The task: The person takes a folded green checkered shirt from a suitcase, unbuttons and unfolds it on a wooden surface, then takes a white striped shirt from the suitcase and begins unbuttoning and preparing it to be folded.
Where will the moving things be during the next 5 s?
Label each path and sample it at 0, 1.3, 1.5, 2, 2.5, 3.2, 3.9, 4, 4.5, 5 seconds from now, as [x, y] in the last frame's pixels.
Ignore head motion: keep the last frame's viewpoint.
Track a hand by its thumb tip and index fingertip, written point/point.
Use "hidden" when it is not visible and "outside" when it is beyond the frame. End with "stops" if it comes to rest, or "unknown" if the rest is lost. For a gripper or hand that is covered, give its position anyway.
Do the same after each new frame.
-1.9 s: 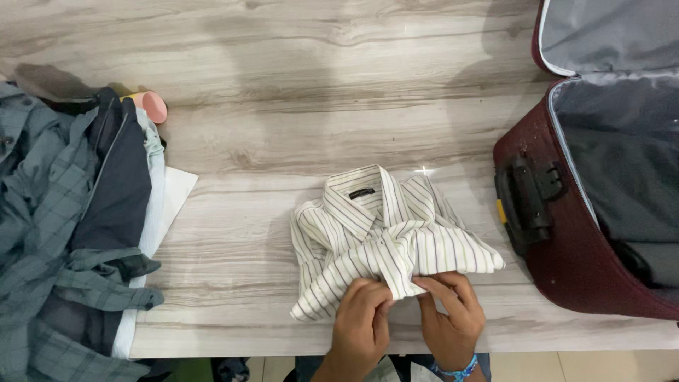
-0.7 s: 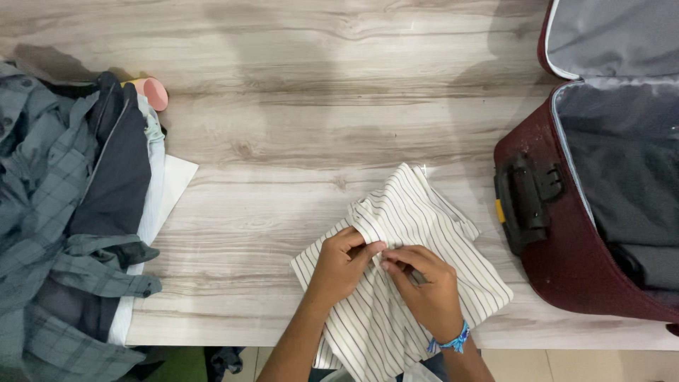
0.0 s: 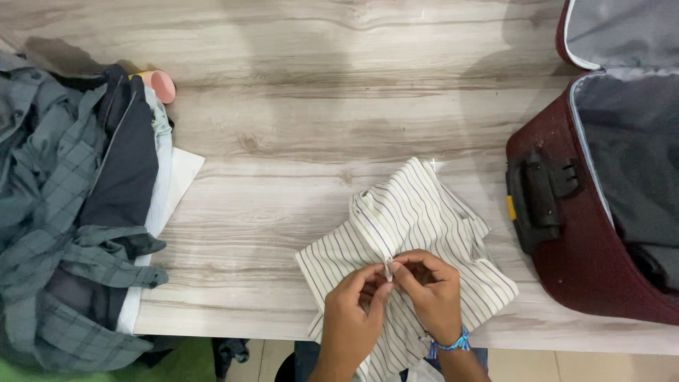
white striped shirt: [403, 260] [387, 252] [390, 244] [391, 243] [393, 244] [392, 239] [384, 194] [387, 189] stops
left hand: [388, 285]/[382, 267] [377, 248]/[373, 240] [399, 298]/[387, 287] [388, 290]/[386, 284] [393, 294]/[387, 288] [383, 263]/[378, 263] [386, 229]/[380, 228] [388, 223]/[384, 224] [387, 220]/[387, 217] [391, 225]/[388, 219]
right hand: [396, 267]/[396, 262] [415, 285]/[419, 280] [422, 287]/[425, 289] [396, 295]/[399, 278] [402, 289]/[404, 281] [399, 291]/[406, 265] [403, 223]/[410, 218] [391, 230]/[396, 218] [395, 224]/[398, 215] [397, 220]/[402, 216]

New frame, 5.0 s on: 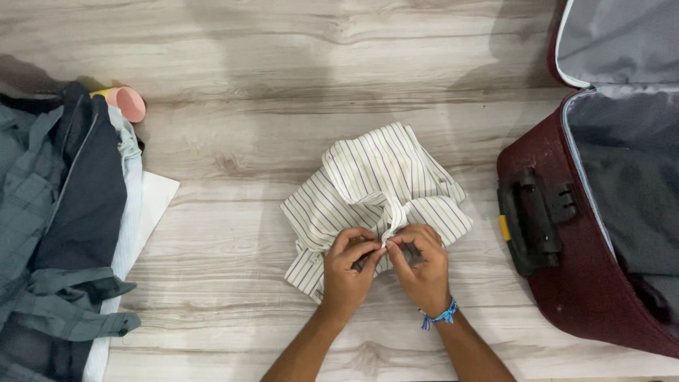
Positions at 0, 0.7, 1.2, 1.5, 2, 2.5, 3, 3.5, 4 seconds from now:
white striped shirt: [376, 207] [372, 206] [368, 207] [367, 200] [366, 187] [377, 183] [359, 172] [433, 261] [366, 233]
left hand: [384, 250]/[380, 244] [384, 248]/[379, 242] [393, 260]/[388, 242] [439, 309]/[430, 302] [474, 347]/[462, 335] [375, 181]/[350, 178] [392, 245]/[382, 208] [387, 199]/[379, 191] [364, 177]/[364, 184]
right hand: [389, 244]/[395, 241] [389, 248]/[392, 219] [391, 236]/[394, 226] [382, 219]/[392, 213] [385, 204]/[393, 202] [400, 189]/[414, 181] [410, 181]/[414, 176] [586, 145]/[620, 151] [382, 227]/[390, 197]

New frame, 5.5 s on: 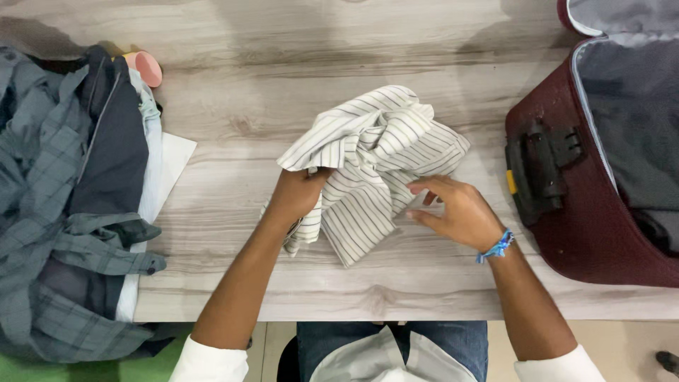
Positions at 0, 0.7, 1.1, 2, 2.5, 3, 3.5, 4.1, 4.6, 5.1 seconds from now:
white striped shirt: [366, 164] [376, 214] [386, 217] [386, 217] [382, 219] [384, 219] [383, 215] [381, 208] [388, 205] [393, 204]
left hand: [336, 168]/[336, 150] [328, 151]/[322, 162] [386, 188]/[371, 175] [398, 190]/[392, 190] [389, 180]/[387, 172] [393, 181]/[393, 177] [395, 182]/[393, 176] [366, 171]/[367, 167] [391, 202]/[374, 167] [351, 177]/[350, 167]
right hand: [414, 208]/[415, 183] [431, 203]/[435, 196] [410, 190]/[423, 162] [413, 179]/[424, 169] [400, 182]/[400, 163] [400, 176]/[403, 171] [401, 177]/[401, 174] [395, 185]/[402, 155] [466, 152]/[460, 158] [392, 201]/[403, 177]

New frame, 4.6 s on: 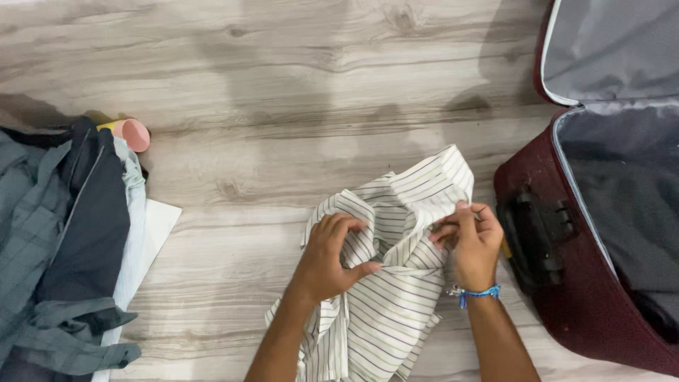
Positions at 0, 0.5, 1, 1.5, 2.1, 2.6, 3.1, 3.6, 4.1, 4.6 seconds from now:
left hand: [380, 266]/[361, 226] [338, 233]/[336, 221] [316, 213]/[301, 190] [368, 353]/[389, 276] [349, 225]/[349, 223] [362, 242]/[368, 231] [372, 245]/[355, 244] [386, 252]/[377, 243] [385, 253]/[377, 248] [380, 252]/[374, 248]
right hand: [457, 206]/[451, 211] [381, 264]/[391, 239] [428, 251]/[427, 247] [479, 196]/[480, 193] [399, 253]/[412, 229] [380, 253]/[386, 240] [395, 244]/[396, 236] [395, 248]/[392, 240] [393, 252]/[388, 242] [389, 255]/[392, 243]

